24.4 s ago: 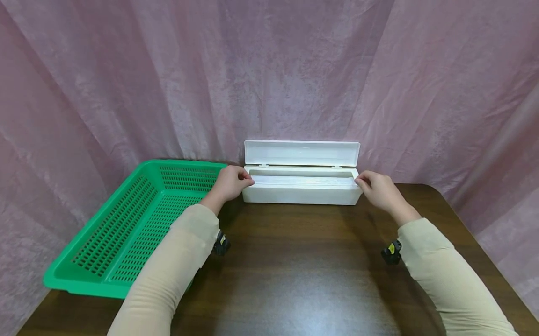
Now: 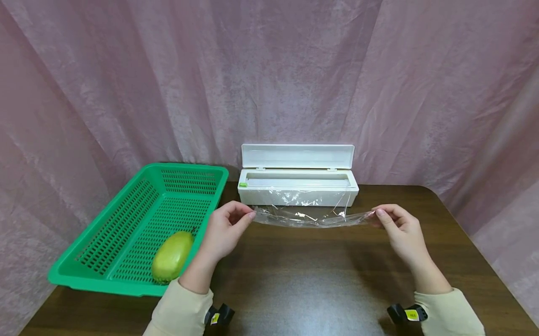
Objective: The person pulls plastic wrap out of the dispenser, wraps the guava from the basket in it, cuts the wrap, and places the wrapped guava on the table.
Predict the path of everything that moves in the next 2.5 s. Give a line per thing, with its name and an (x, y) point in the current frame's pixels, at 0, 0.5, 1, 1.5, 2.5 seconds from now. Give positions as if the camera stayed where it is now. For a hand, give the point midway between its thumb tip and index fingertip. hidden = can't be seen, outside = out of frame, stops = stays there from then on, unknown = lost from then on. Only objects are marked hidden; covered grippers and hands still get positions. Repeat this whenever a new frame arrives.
clear plastic wrap: (307, 211) (309, 216) (308, 228) (307, 234) (304, 240)
left hand: (252, 214) (253, 221) (256, 244) (254, 259) (252, 237)
right hand: (371, 211) (371, 219) (366, 232) (362, 247) (358, 256)

